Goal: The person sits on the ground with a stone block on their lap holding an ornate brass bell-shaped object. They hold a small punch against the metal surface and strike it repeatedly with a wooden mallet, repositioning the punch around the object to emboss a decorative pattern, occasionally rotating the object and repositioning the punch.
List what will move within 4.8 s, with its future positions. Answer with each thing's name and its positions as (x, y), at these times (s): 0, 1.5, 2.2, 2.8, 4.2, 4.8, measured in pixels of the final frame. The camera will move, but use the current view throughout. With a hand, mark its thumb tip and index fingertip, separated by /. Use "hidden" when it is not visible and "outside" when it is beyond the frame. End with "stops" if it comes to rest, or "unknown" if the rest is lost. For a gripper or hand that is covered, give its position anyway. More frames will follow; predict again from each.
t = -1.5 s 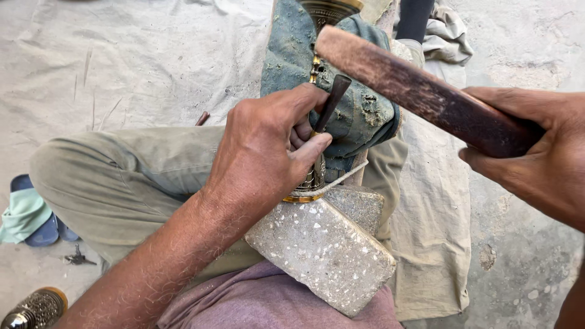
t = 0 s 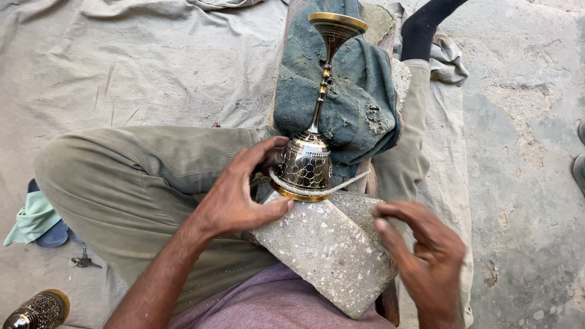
ornate brass goblet: (314, 128) (310, 101) (310, 101) (310, 101) (313, 124) (313, 127)
small metal punch: hidden (309, 127) (324, 162) (311, 164) hidden (273, 165)
flat wooden mallet: (389, 300) (478, 195) (506, 203) (538, 267) (391, 288) (391, 288)
left hand: (286, 205)/(279, 141) (298, 158)/(305, 117) (298, 184)/(332, 151) (291, 183)/(320, 155) (328, 204)/(286, 130) (313, 198)/(298, 129)
right hand: (383, 222)/(385, 209) (426, 233)/(447, 195) (421, 242)/(449, 222) (464, 243)/(492, 246) (336, 184)/(332, 160) (342, 189)/(341, 163)

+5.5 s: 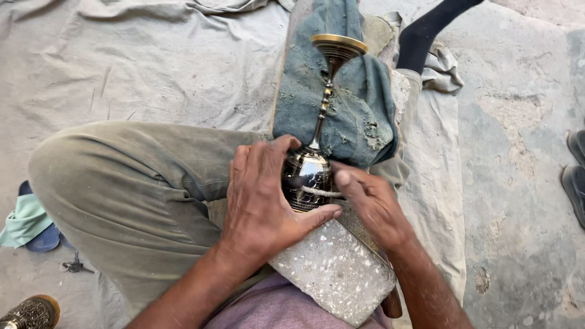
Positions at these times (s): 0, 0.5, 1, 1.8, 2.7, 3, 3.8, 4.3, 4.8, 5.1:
ornate brass goblet: (315, 142) (307, 142) (305, 142) (322, 102) stops
small metal punch: (273, 187) (266, 214) (258, 243) (250, 216) (334, 133) (341, 130) (323, 121) (343, 135) (364, 174) (360, 190)
flat wooden mallet: (392, 304) (392, 304) (392, 304) (392, 304) (395, 246) (477, 218) (413, 86) (426, 131) (497, 209) (500, 246)
left hand: (328, 213)/(289, 138) (315, 222)/(292, 160) (294, 228)/(297, 210) (283, 211)/(288, 200) (323, 163)/(334, 129) (328, 160)/(340, 125) (325, 152)/(323, 115) (329, 166)/(336, 124) (339, 183)/(379, 162) (329, 191)/(371, 187)
right hand: (342, 176)/(324, 168) (347, 185)/(339, 165) (301, 195)/(301, 177) (371, 200)/(379, 172) (378, 265)/(379, 246) (412, 235)/(432, 216) (445, 136)/(434, 113) (458, 174)/(467, 148) (426, 223)/(441, 215) (417, 223)/(432, 227)

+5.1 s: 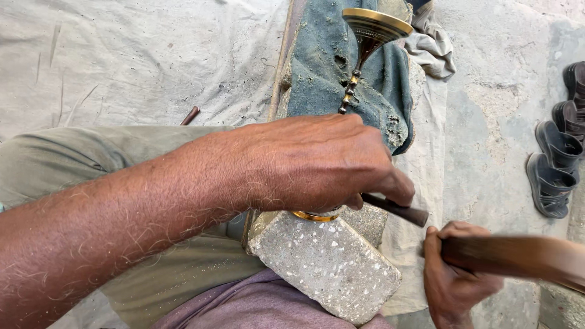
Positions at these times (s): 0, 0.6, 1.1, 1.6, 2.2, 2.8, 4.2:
small metal punch: (393, 207) (339, 150) (327, 197) (323, 199) (317, 195) (351, 122) (315, 131)
flat wooden mallet: (516, 258) (506, 218) (405, 231) (393, 237) (399, 245) (510, 185) (449, 60)
left hand: (358, 206)/(405, 204) (360, 174)/(348, 122) (340, 211)/(329, 172) (336, 215)/(322, 178) (336, 208)/(321, 168) (347, 160)/(358, 104) (329, 162)/(315, 122)
right hand: (426, 225)/(443, 232) (413, 307)/(429, 262) (331, 294)/(357, 219) (336, 286)/(346, 232) (354, 273)/(357, 236) (435, 244)/(446, 195) (493, 106)/(503, 62)

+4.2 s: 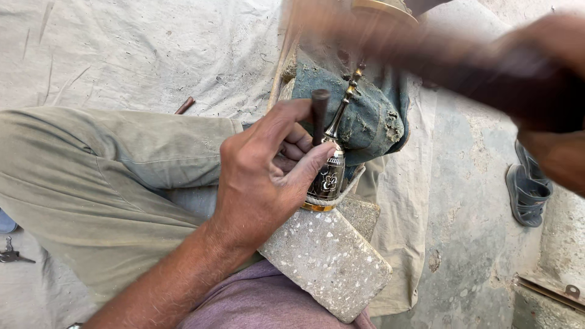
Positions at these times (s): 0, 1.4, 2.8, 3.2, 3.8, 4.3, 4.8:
small metal punch: (318, 119) (317, 140) (326, 121) (308, 121) (285, 147) (291, 148) (328, 143)
flat wooden mallet: (448, 59) (395, 88) (484, 180) (512, 88) (396, 55) outside (412, 76)
left hand: (330, 150)/(319, 110) (335, 158)/(320, 134) (338, 159)/(338, 118) (324, 157)/(317, 116) (318, 167)/(289, 163) (319, 168)/(293, 166) (334, 175)/(321, 141)
right hand: (483, 109)/(494, 68) (512, 119)/(491, 88) (420, 209)/(436, 190) (459, 160)/(503, 93) (455, 126)/(466, 66) (467, 128)/(479, 86) (480, 144)/(482, 105)

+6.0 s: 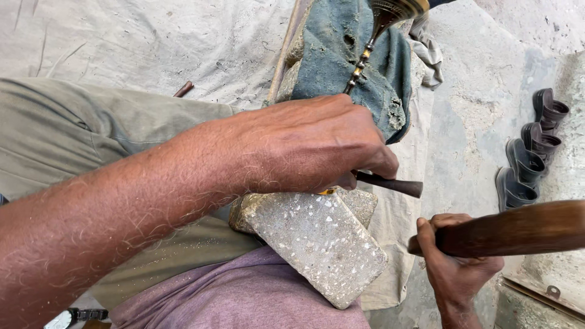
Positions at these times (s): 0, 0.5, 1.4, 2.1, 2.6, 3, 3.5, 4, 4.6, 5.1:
ornate brass goblet: (350, 87) (350, 87) (326, 107) (345, 98) stops
small metal punch: (388, 184) hidden hidden (386, 160) (387, 186) (384, 190) (355, 133) (335, 128) (385, 156) (393, 174)
flat wooden mallet: (503, 233) (458, 283) (427, 280) (467, 228) (436, 241) (421, 225) (476, 224) (543, 102) (455, 166) (436, 209)
left hand: (347, 188)/(390, 176) (318, 142)/(348, 136) (312, 148)/(314, 113) (354, 182)/(392, 152) (353, 189)/(402, 185) (349, 169)/(391, 182) (352, 163)/(368, 121) (342, 157)/(334, 122) (366, 177)/(384, 149) (369, 165)/(387, 170)
right hand: (425, 217)/(432, 227) (422, 240)/(448, 249) (381, 244)/(386, 243) (415, 232)/(445, 217) (390, 226)/(408, 224) (388, 226)/(401, 221) (427, 213)/(451, 213) (469, 139)/(485, 109) (444, 206)/(461, 196) (385, 223)/(399, 215)

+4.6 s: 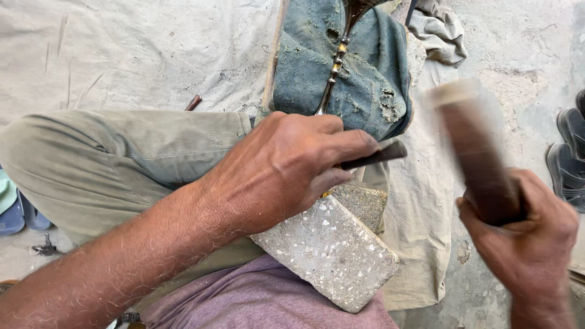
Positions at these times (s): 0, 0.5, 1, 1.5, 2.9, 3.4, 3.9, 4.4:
small metal punch: (373, 156) (389, 175) (391, 190) (385, 171) (353, 145) (387, 164) (283, 133) (284, 140)
flat wooden mallet: (475, 155) (461, 204) (450, 227) (440, 179) (509, 99) (519, 194) (502, 138) (583, 14)
left hand: (354, 181)/(371, 150) (360, 167)/(382, 170) (364, 189)/(406, 187) (356, 180)/(384, 163) (347, 175)/(351, 137) (361, 183)/(386, 154) (306, 161)/(286, 143) (306, 163)/(284, 150)
right hand: (466, 202)/(484, 190) (404, 223)/(418, 214) (398, 230)/(411, 225) (419, 211)/(431, 208) (476, 168)/(498, 147) (450, 212)/(467, 202) (437, 198)/(451, 181) (501, 83)/(510, 49)

